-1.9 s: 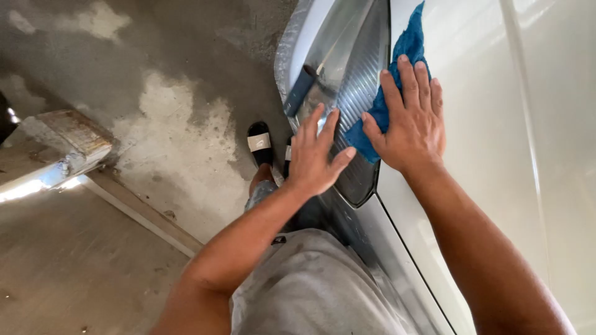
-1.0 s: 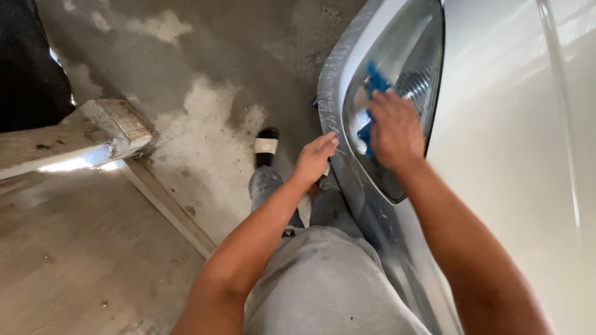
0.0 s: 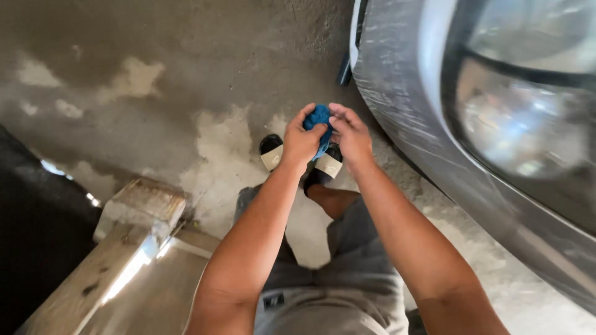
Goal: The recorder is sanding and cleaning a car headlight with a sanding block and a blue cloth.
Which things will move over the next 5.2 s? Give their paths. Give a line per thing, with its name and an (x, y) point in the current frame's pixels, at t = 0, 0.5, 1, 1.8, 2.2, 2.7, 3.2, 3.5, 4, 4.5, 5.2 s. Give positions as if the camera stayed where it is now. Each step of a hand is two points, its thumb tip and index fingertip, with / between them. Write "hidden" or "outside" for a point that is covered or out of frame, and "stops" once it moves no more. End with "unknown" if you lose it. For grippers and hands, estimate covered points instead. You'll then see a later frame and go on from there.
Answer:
blue cloth: (319, 126) (308, 119) (299, 116) (292, 159) (292, 138) (310, 39) outside outside outside hidden hidden
dark sandpaper-wrapped sanding block: (345, 70) (345, 70) (321, 34) hidden hidden hidden hidden hidden hidden hidden hidden
left hand: (324, 123)/(315, 104) (311, 101)/(303, 92) (302, 95)/(297, 86) (300, 126)/(302, 125) (321, 169)/(318, 150) outside unknown
right hand: (334, 118)/(331, 105) (336, 95)/(341, 88) (327, 83)/(338, 76) (296, 155)/(299, 145) (335, 183)/(345, 147) outside unknown

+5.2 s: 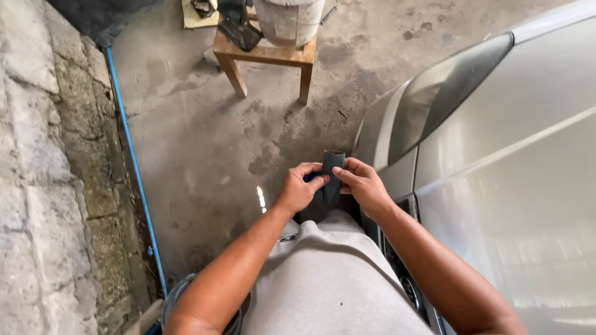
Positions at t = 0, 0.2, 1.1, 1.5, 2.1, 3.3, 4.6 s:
blue cloth: (313, 176) (307, 143) outside outside (299, 31) outside outside
dark sandpaper-wrapped sanding block: (332, 175) (324, 125) outside outside outside outside outside
left hand: (327, 178)/(325, 167) (318, 128)/(315, 120) outside outside outside outside outside
right hand: (337, 170)/(333, 170) (328, 126)/(325, 126) outside outside (303, 22)/(298, 21) outside outside

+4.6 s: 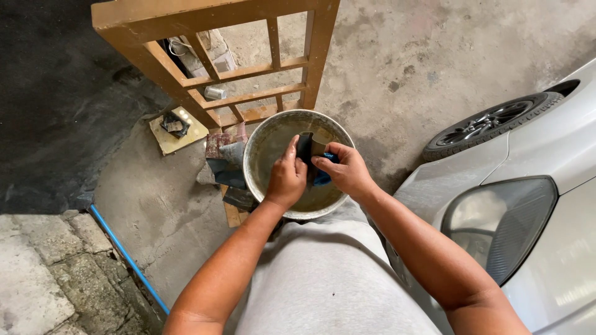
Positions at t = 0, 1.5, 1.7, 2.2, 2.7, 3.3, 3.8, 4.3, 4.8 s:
blue cloth: (324, 169) (337, 168) (332, 176) (396, 204) (523, 277) outside outside outside outside
dark sandpaper-wrapped sanding block: (309, 149) (322, 162) (328, 155) (409, 190) (492, 259) (527, 326) outside outside outside
left hand: (301, 159)/(295, 133) (318, 163)/(316, 142) (327, 161)/(330, 147) (402, 202)/(422, 185) (489, 262)/(503, 249) (526, 327)/(535, 321) outside outside outside
right hand: (316, 159)/(319, 161) (329, 156)/(329, 158) (334, 163)/(331, 157) (408, 194)/(404, 185) (536, 290)/(546, 275) outside outside outside outside

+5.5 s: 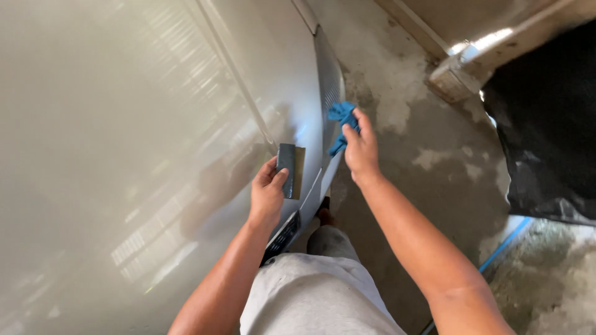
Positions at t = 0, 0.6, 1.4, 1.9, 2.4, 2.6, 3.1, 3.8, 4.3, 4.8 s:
blue cloth: (342, 124) (329, 120) (330, 92) (345, 111) (360, 139) (360, 147) (366, 145) (403, 131) (410, 134) (404, 139)
dark sandpaper-wrapped sanding block: (290, 171) (300, 139) (308, 142) (329, 129) (337, 138) (336, 144) (341, 138) (377, 122) (387, 130) (379, 131)
left hand: (286, 172)/(285, 158) (297, 138)/(290, 130) (306, 143)/(297, 135) (325, 129)/(319, 119) (334, 143)/(325, 127) (334, 152)/(324, 132) (345, 151)/(321, 120) (382, 138)/(365, 104) (395, 145)/(384, 117) (385, 148)/(378, 125)
right hand: (345, 129)/(347, 111) (322, 147)/(330, 120) (329, 116)/(331, 92) (349, 103)/(340, 94) (344, 131)/(341, 129) (344, 137)/(342, 137) (347, 133)/(345, 131) (387, 122)/(385, 119) (395, 127)/(396, 124) (386, 131)/(389, 128)

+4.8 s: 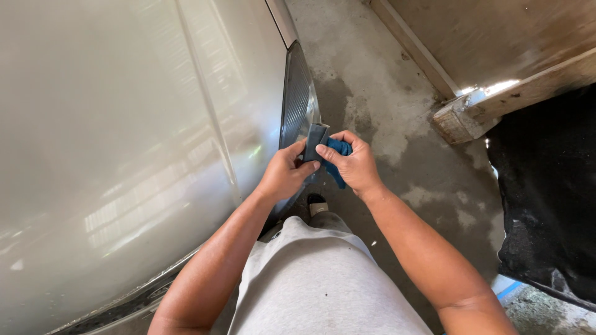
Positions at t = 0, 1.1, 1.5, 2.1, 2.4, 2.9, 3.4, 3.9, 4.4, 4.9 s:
blue cloth: (338, 160) (293, 154) (278, 133) (311, 74) (304, 87) (318, 79) (290, 150) (245, 46) stops
dark sandpaper-wrapped sanding block: (316, 147) (305, 157) (330, 127) (347, 135) (348, 133) (347, 138) (341, 137) (298, 88) (292, 105) (299, 63)
left hand: (317, 166)/(317, 141) (295, 160)/(302, 162) (275, 135)/(273, 137) (299, 94)/(303, 70) (304, 110)/(322, 94) (307, 102)/(316, 85) (290, 168)/(300, 155) (252, 74)/(247, 48) stops
right hand: (320, 148)/(326, 146) (306, 146)/(308, 137) (334, 119)/(333, 117) (347, 126)/(345, 123) (349, 125)/(347, 122) (347, 130)/(344, 127) (340, 128)/(343, 124) (297, 91)/(306, 87) (290, 115)/(294, 103) (300, 80)/(296, 65)

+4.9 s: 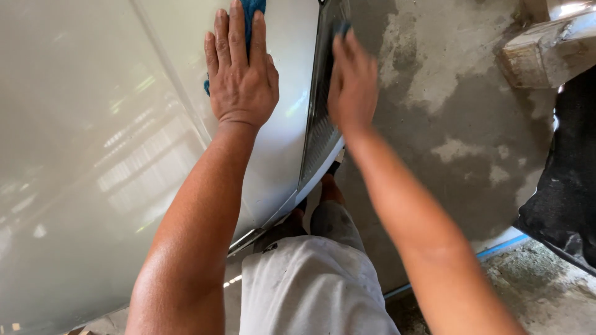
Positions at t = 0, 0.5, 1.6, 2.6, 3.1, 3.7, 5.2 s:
dark sandpaper-wrapped sanding block: (341, 35) (344, 8) hidden (339, 14) (343, 29) (345, 77) (343, 21)
right hand: (339, 66)/(336, 39) (342, 42)/(337, 11) (340, 40)/(333, 7) (344, 51)/(338, 15) (344, 64)/(335, 28) (342, 101)/(336, 73) (346, 54)/(340, 26)

